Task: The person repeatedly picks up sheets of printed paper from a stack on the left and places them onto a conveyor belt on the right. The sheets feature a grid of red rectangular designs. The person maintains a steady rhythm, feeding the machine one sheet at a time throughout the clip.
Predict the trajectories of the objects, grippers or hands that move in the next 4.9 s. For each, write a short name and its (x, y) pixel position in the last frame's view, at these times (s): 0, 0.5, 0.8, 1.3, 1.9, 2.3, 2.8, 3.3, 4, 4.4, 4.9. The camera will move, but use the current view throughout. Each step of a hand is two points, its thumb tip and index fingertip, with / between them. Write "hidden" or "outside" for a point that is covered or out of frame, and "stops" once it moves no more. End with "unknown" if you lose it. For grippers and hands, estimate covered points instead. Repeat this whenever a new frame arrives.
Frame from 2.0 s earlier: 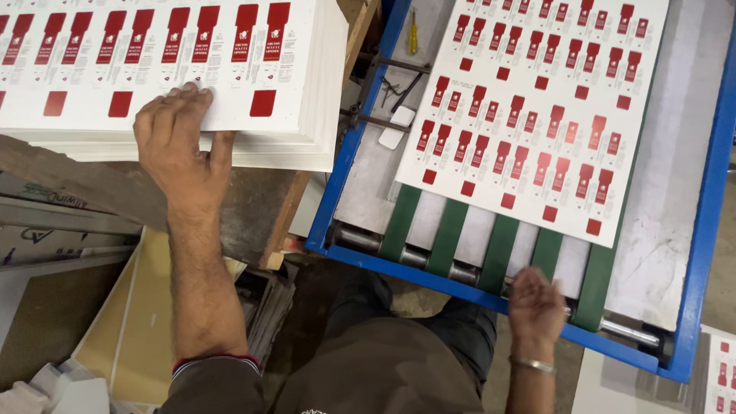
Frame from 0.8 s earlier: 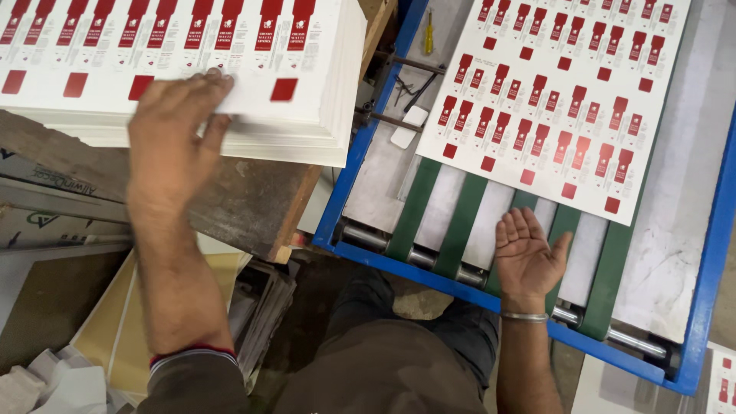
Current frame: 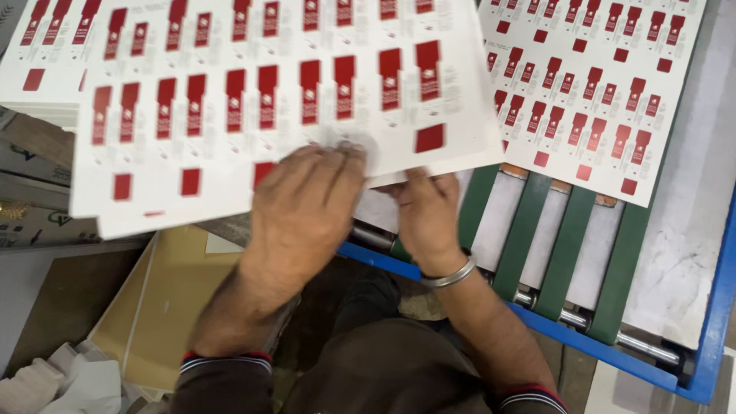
white sheet with red printed designs: (287, 132) (559, 152) (542, 190) (523, 181) (519, 180) (578, 49) stops
white sheet with red printed designs: (282, 92) (176, 33) (177, 35) (176, 37) (171, 34) (172, 32) (171, 35) (174, 44) (327, 117) (491, 137) (572, 203)
left hand: (355, 169)/(358, 145) (255, 84)/(259, 70) (263, 78)/(262, 62) (260, 78)/(258, 62) (260, 83)/(259, 65) (258, 85)/(256, 67) (256, 86)/(254, 67) (260, 101)/(261, 78) (417, 240)/(426, 207) (434, 355)/(440, 320) (305, 160)/(269, 105)
right hand: (414, 164)/(409, 147) (592, 239)/(597, 232) (595, 274)/(597, 269) (578, 271)/(579, 264) (583, 261)/(577, 250) (566, 282)/(555, 278) (556, 276)/(546, 271) (548, 249)/(537, 242) (456, 190)/(454, 169) (559, 233)/(571, 215) (615, 287)/(621, 273)

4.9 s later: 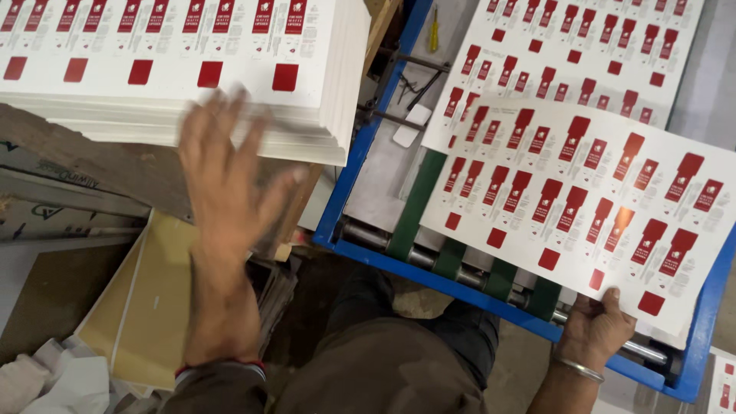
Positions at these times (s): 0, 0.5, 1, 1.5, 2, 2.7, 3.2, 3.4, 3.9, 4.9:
white sheet with red printed designs: (575, 209) (526, 212) (513, 209) (509, 198) (511, 192) (545, 165) stops
white sheet with red printed designs: (161, 25) (161, 25) (161, 34) (158, 36) (152, 37) (160, 25) (160, 24) (157, 26) (157, 28) (122, 44)
left hand: (301, 164)/(263, 107) (281, 111)/(246, 73) (261, 95)/(242, 76) (246, 83)/(237, 80) (250, 88)/(236, 79) (247, 85)/(236, 74) (243, 88)/(234, 78) (244, 87)/(234, 77) (234, 102)/(235, 83) (203, 69)/(219, 70)
right hand: (617, 288)/(623, 273) (581, 300)/(583, 294) (569, 300)/(569, 293) (574, 283)/(575, 273) (568, 269)/(570, 257) (554, 286)/(545, 278) (554, 286)/(546, 280) (556, 287)/(548, 281) (555, 287)/(548, 280) (512, 236)/(506, 220)

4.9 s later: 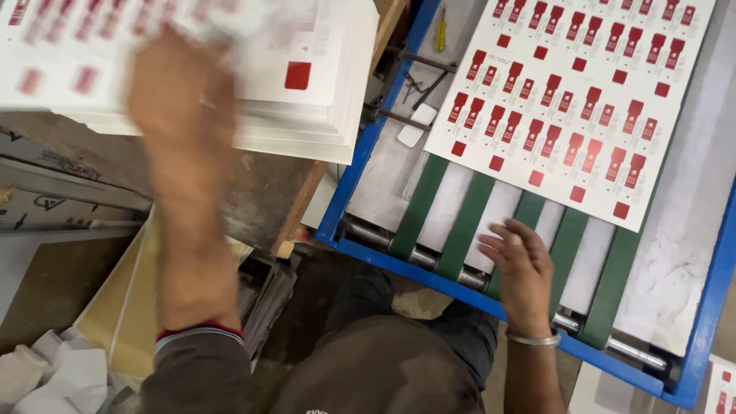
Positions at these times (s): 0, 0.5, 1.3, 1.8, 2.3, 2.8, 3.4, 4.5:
white sheet with red printed designs: (138, 34) (419, 124) (537, 217) (526, 206) (537, 182) stops
white sheet with red printed designs: hidden (173, 34) (173, 34) (173, 34) (173, 34) (173, 34) (175, 17) (173, 22)
left hand: (218, 61)/(233, 63) (457, 332)/(460, 311) (397, 303)/(393, 302) (388, 310)/(383, 305) (394, 306)/(398, 294) (294, 108)/(259, 51) (242, 86)/(246, 73) (227, 102)/(227, 75)
right hand: (514, 236)/(508, 220) (518, 217)/(524, 199) (578, 292)/(576, 288) (579, 277)/(579, 271) (574, 288)/(565, 283) (555, 294)/(548, 287) (549, 293)/(542, 286) (544, 289)/(537, 282)

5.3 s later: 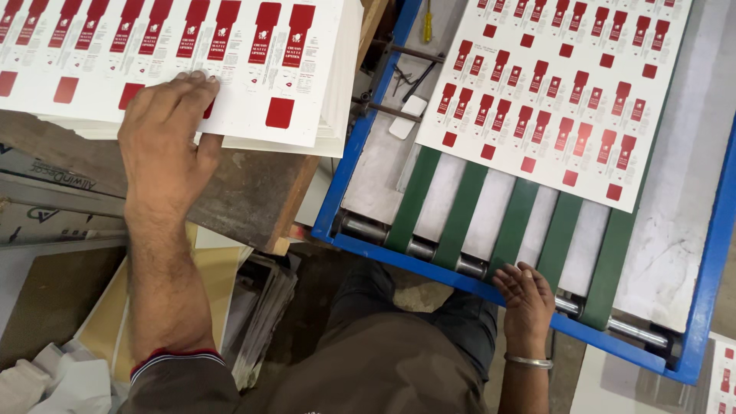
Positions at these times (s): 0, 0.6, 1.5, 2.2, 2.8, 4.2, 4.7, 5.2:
white sheet with red printed designs: (155, 52) (292, 85) (535, 194) (511, 167) (573, 50) stops
white sheet with red printed designs: hidden (43, 41) (151, 43) (153, 46) (159, 30) (550, 181) (507, 215) (503, 212)
white sheet with red printed designs: hidden hidden hidden hidden hidden (164, 44) (153, 68) (157, 61)
left hand: (212, 128)/(209, 93) (368, 187)/(377, 152) (245, 97)/(229, 71) (242, 98)/(231, 64) (223, 99)/(216, 68) (290, 127)/(246, 58) (267, 99)/(233, 63) (257, 94)/(233, 65)
right hand: (528, 272)/(522, 265) (433, 230)/(430, 182) (570, 264)/(570, 255) (560, 242)/(558, 233) (548, 265)/(538, 260) (596, 266)/(599, 263) (567, 304)/(565, 299) (560, 304)/(558, 299)

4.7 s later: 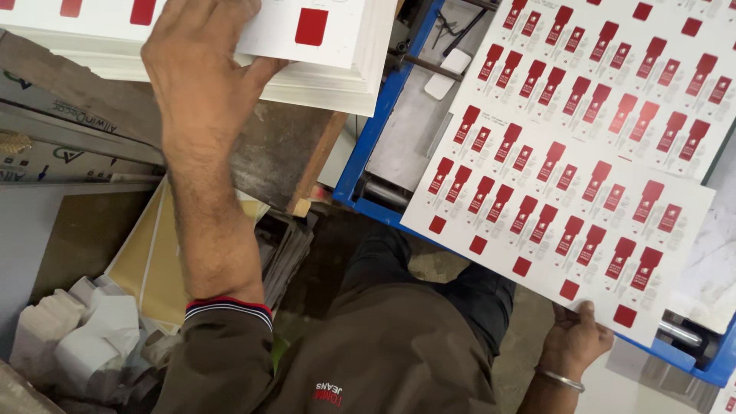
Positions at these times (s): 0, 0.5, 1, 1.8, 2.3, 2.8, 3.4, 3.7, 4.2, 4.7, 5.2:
white sheet with red printed designs: (558, 219) (560, 218) (551, 206) (657, 54) stops
white sheet with red printed designs: (155, 9) (160, 1) (158, 3) outside outside outside (338, 50) (478, 120) (605, 204) stops
left hand: (289, 56)/(251, 9) (277, 49)/(250, 10) (283, 53)/(254, 11) (275, 54)/(248, 10) (240, 44)/(234, 11) (164, 5)/outside (426, 229)/(429, 179) (367, 216)/(347, 163) (291, 60)/outside (277, 53)/outside (275, 52)/(250, 2)
right hand: (590, 303)/(589, 297) (583, 303)/(582, 297) (592, 290)/(590, 280) (586, 291)/(572, 287) (587, 290)/(571, 286) (554, 238)/(542, 228) (475, 165)/(472, 149) (570, 216)/(569, 208) (629, 305)/(626, 293) stops

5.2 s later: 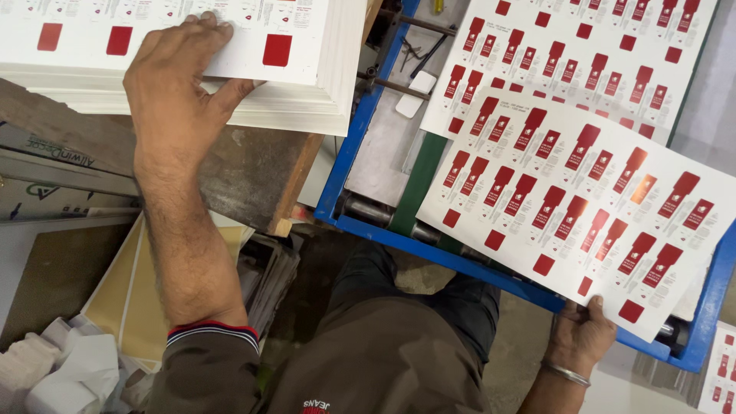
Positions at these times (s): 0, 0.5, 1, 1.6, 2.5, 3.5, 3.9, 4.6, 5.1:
white sheet with red printed designs: (575, 205) (585, 200) (590, 189) (530, 181) (522, 166) (553, 128) stops
white sheet with red printed designs: (136, 18) (133, 19) (130, 19) (124, 30) (121, 34) (122, 23) stops
left hand: (248, 81)/(222, 38) (248, 83)/(222, 41) (246, 81)/(220, 37) (249, 83)/(220, 36) (250, 85)/(222, 39) (246, 87)/(218, 42) (245, 87)/(217, 43) (244, 88)/(216, 43) (231, 72)/(217, 44)
right hand: (605, 298)/(603, 286) (616, 301)/(619, 288) (621, 289)/(624, 275) (584, 263)/(580, 259) (591, 243)/(591, 233) (585, 280)/(573, 273) (579, 276)/(569, 271) (576, 275)/(566, 270) (573, 273)/(563, 268)

